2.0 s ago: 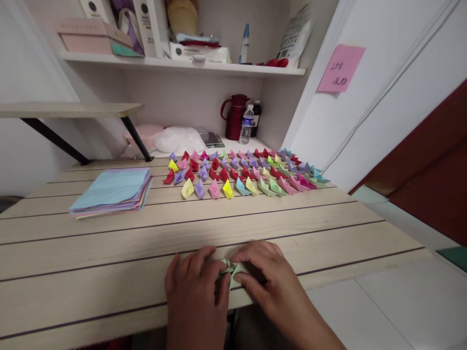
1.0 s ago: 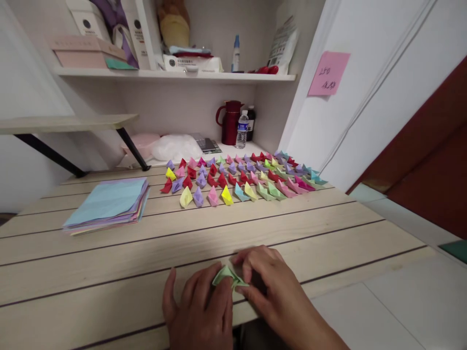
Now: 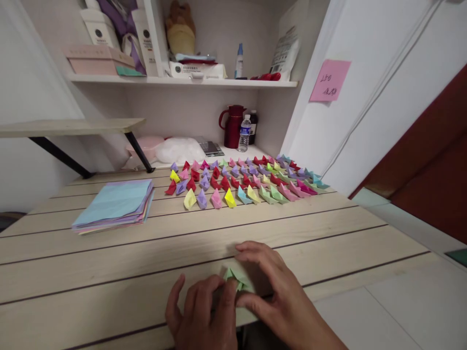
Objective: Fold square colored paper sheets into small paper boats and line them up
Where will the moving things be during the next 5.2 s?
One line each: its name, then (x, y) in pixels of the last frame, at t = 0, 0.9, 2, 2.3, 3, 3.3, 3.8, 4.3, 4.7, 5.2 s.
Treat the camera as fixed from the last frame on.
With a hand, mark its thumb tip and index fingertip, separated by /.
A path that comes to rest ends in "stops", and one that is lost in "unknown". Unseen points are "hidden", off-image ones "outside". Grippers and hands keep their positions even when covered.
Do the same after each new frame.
light green paper boat: (235, 279) (237, 279) (237, 277) (233, 281) (239, 280) (241, 277) (247, 287) (242, 289) (242, 288) (237, 281)
left hand: (222, 287)/(235, 282) (226, 279)/(226, 276) (232, 279)/(236, 279) (234, 286)/(233, 283) (232, 287)/(236, 283) (226, 292)/(232, 278) (231, 299)/(244, 295) (232, 290)/(227, 275) (234, 290)/(225, 273) (228, 283)/(226, 264)
right hand: (239, 293)/(237, 261) (246, 294)/(243, 275) (245, 279)/(246, 290) (245, 279)/(247, 291) (242, 282)/(247, 284) (243, 289)/(238, 256) (247, 289)/(252, 278) (246, 287)/(244, 270) (243, 289)/(248, 294) (244, 279)/(241, 280)

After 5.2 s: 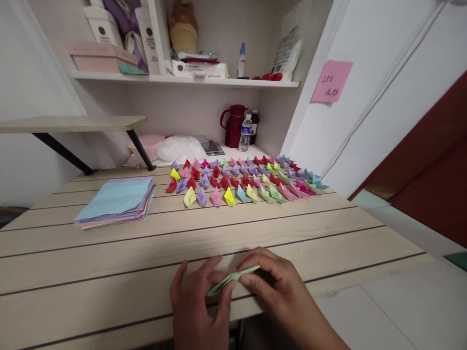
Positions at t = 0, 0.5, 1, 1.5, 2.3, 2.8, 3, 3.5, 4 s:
light green paper boat: (235, 277) (228, 272) (228, 275) (227, 268) (230, 266) (233, 271) (233, 271) (233, 279) (221, 283)
left hand: (226, 279)/(224, 261) (224, 277)/(225, 257) (222, 275)/(222, 256) (219, 275)/(221, 256) (215, 278)/(221, 250) (223, 273)/(220, 247) (224, 273)/(218, 248) (222, 274)/(210, 249) (197, 276)/(191, 257)
right hand: (241, 275)/(238, 276) (248, 272)/(241, 269) (248, 270)/(243, 271) (247, 270)/(239, 268) (245, 270)/(230, 274) (242, 272)/(236, 262) (238, 274)/(231, 256) (238, 269)/(239, 281) (236, 275)/(235, 281)

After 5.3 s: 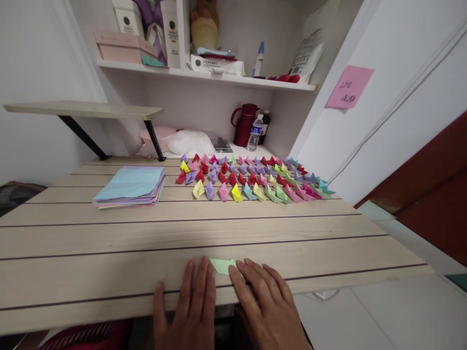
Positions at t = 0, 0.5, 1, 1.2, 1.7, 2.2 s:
light green paper boat: (224, 266) (259, 278) (254, 267) (248, 274) (251, 288) (260, 282)
right hand: (250, 297)/(229, 272) (266, 291)/(269, 302) (265, 297)/(260, 290) (275, 303)/(265, 288) (276, 294)/(260, 276) (277, 299)/(260, 273)

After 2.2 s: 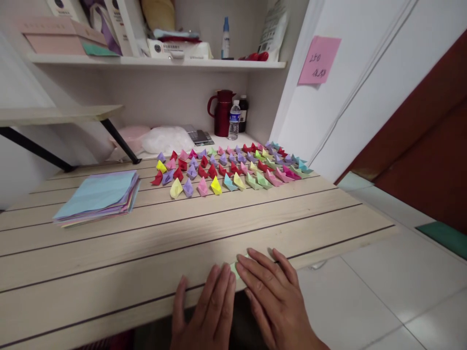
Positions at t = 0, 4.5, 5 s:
light green paper boat: (238, 275) (201, 209) (204, 211)
right hand: (256, 288)/(236, 267) (205, 200)/(200, 206) (204, 206)/(201, 210)

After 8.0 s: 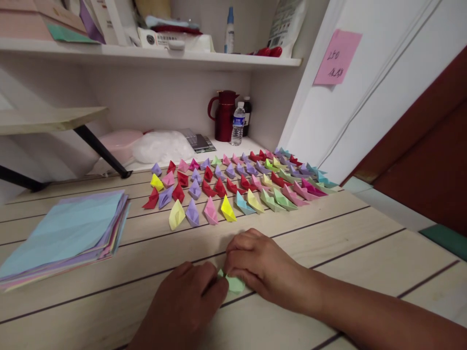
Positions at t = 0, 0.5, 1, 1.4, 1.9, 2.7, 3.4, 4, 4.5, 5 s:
light green paper boat: (233, 283) (224, 269) (235, 280) (238, 281) (234, 281) (235, 279) (235, 279) (238, 279) (230, 283) (229, 301)
left hand: (210, 283)/(217, 293) (200, 290)/(214, 297) (216, 296)/(224, 307) (212, 294)/(221, 310) (212, 301)/(220, 307) (210, 295)/(219, 305) (210, 299)/(220, 307) (215, 290)/(222, 304) (215, 284)/(222, 301) (200, 283)/(204, 276)
right hand: (230, 270)/(227, 278) (237, 248)/(231, 240) (239, 259)/(242, 266) (233, 262)/(235, 257) (236, 285)/(235, 279) (238, 277)/(234, 259) (239, 264)/(239, 270) (236, 256)/(236, 256) (232, 282)/(231, 282) (232, 292)/(233, 301)

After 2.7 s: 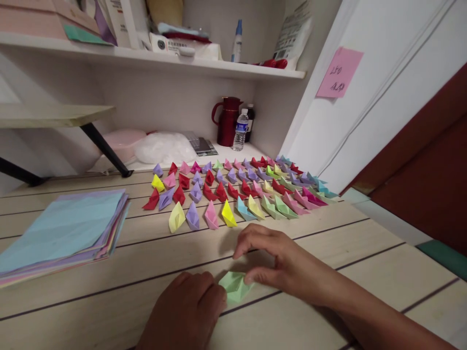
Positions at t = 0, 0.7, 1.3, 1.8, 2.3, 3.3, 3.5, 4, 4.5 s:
light green paper boat: (235, 286) (235, 286) (238, 286) (229, 290) (229, 309) (222, 299) (231, 287) stops
left hand: (208, 302)/(217, 313) (208, 306)/(218, 315) (214, 297)/(221, 312) (215, 291)/(220, 309) (202, 289)/(205, 282) (205, 283)/(218, 282) (204, 280)/(216, 275) (213, 291)/(227, 285) (216, 288)/(224, 295)
right hand: (239, 285)/(236, 266) (239, 271)/(239, 277) (237, 262)/(237, 263) (232, 290)/(232, 290) (233, 300)/(234, 309) (220, 270)/(213, 263) (228, 266)/(222, 270) (237, 262)/(235, 266) (235, 260)/(229, 258)

